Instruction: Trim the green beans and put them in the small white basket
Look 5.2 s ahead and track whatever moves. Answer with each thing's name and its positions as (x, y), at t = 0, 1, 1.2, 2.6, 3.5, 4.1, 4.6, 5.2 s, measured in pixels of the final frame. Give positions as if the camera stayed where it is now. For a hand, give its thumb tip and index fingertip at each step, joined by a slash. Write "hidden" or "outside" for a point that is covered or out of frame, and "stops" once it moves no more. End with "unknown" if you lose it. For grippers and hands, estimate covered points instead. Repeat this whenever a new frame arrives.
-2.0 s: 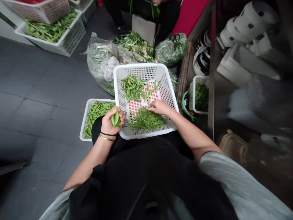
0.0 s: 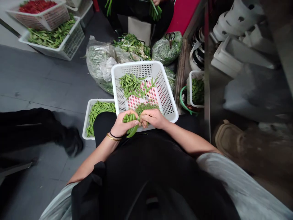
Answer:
handful of green beans: hidden hidden hidden (138, 110) (137, 108) (129, 118) (138, 113) (137, 115)
left hand: (141, 122)/(139, 119) (84, 128)/(84, 130) unknown
right hand: (141, 116)/(141, 122) (147, 110)/(147, 107) (146, 99)/(149, 100) (140, 101)/(141, 103) (137, 103)/(138, 107) (133, 122)/(134, 123) (138, 110)/(138, 106) (143, 118)/(144, 118)

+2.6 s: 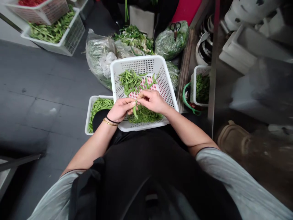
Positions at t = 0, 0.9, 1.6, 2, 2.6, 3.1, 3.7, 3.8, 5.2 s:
handful of green beans: (135, 110) (134, 108) (128, 116) (136, 113) (134, 114) (133, 117) (133, 105) (125, 103) (136, 108)
left hand: (137, 103)/(137, 105) (137, 114)/(132, 110) (108, 105)/(110, 109) (135, 113)/(132, 112) (131, 112)/(128, 113) (135, 115)/(134, 114) (136, 108)/(133, 110) (125, 98)/(124, 102) (135, 106)/(135, 109)
right hand: (137, 100)/(139, 102) (134, 102)/(136, 106) (132, 121)/(133, 121) (135, 110)/(135, 105) (140, 118)/(142, 117) (154, 103)/(155, 105) (141, 105)/(141, 110) (144, 105)/(146, 110) (143, 105)/(145, 108)

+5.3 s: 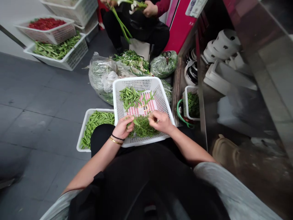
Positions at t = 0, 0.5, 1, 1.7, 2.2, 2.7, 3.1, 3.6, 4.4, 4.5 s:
handful of green beans: (133, 122) (133, 121) (122, 119) (124, 121) (130, 125) (134, 134) (135, 135) (118, 124) (132, 137) (129, 138)
left hand: (136, 119)/(133, 121) (135, 122)/(133, 122) (126, 115)/(125, 119) (130, 117)/(130, 119) (135, 122)/(136, 124) (138, 131)/(141, 134) (141, 139)/(139, 139) (121, 120)/(121, 120) (138, 136)/(139, 135) (137, 135)/(139, 134)
right hand: (151, 118)/(153, 122) (139, 119)/(142, 123) (146, 110)/(147, 107) (141, 100)/(140, 102) (139, 128)/(141, 128) (152, 119)/(152, 117) (141, 131)/(142, 135) (142, 106)/(145, 104) (147, 127)/(149, 131) (155, 116)/(155, 121)

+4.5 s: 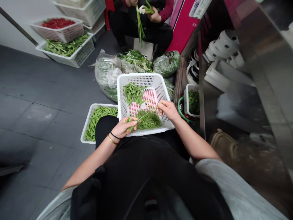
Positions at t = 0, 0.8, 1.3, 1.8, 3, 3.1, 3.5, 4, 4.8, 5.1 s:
handful of green beans: (130, 125) (130, 132) (122, 112) (127, 121) (126, 116) (127, 116) (127, 122) (131, 125) (132, 120) (112, 111)
green bean: hidden hidden hidden hidden (143, 103) (140, 106) (137, 117) (138, 118) hidden hidden
left hand: (138, 122)/(139, 122) (137, 130)/(137, 134) (124, 105)/(127, 109) (133, 118)/(135, 122) (132, 110)/(133, 111) (135, 110)/(135, 110) (137, 119)/(135, 119) (139, 120)/(134, 119) (138, 120)/(136, 121) (116, 104)/(116, 107)
right hand: (155, 106)/(155, 111) (139, 129)/(144, 133) (147, 109)/(151, 112) (134, 117)/(139, 120) (147, 104)/(147, 104) (144, 107)/(145, 108) (140, 117)/(140, 116) (141, 115)/(143, 118) (138, 118)/(141, 119) (145, 114)/(147, 112)

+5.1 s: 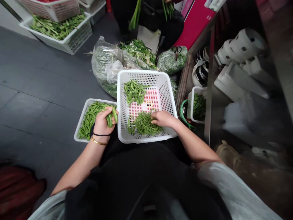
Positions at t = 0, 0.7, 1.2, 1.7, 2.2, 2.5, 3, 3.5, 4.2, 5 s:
handful of green beans: (111, 117) (132, 130) (136, 141) (130, 131) (137, 129) (130, 125) (118, 116) (122, 121) (128, 129) (124, 122)
left hand: (115, 109)/(115, 112) (140, 122)/(140, 122) (147, 137)/(143, 136) (138, 125)/(133, 124) (144, 131)/(142, 132) (137, 121)/(134, 122) (121, 110)/(120, 113) (129, 117)/(131, 116) (137, 127)/(138, 126) (132, 120)/(130, 119)
right hand: (148, 119)/(149, 117) (145, 127)/(147, 129) (148, 131)/(151, 134) (148, 129)/(147, 125) (144, 123)/(143, 125) (139, 119)/(138, 121) (143, 118)/(148, 120) (139, 96)/(140, 101) (142, 120)/(142, 122) (140, 125)/(143, 126)

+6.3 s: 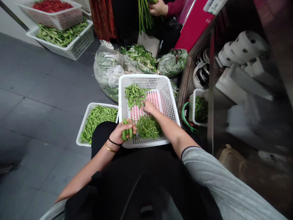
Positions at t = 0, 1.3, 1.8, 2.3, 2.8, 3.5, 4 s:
handful of green beans: (127, 130) (134, 142) (137, 142) (113, 126) hidden hidden hidden
green bean: hidden hidden hidden hidden hidden (142, 115) (145, 141)
left hand: (133, 126)/(132, 125) (143, 135)/(139, 133) (146, 142)/(143, 139) (113, 117)/(115, 117) (93, 118)/(91, 119) (91, 119)/(94, 118) (149, 142)/(148, 137)
right hand: (143, 107)/(144, 104) (144, 145)/(145, 146) (148, 137)/(148, 132) (151, 131)/(153, 133) (136, 111)/(137, 108) (146, 119)/(148, 120) (148, 148)/(149, 146)

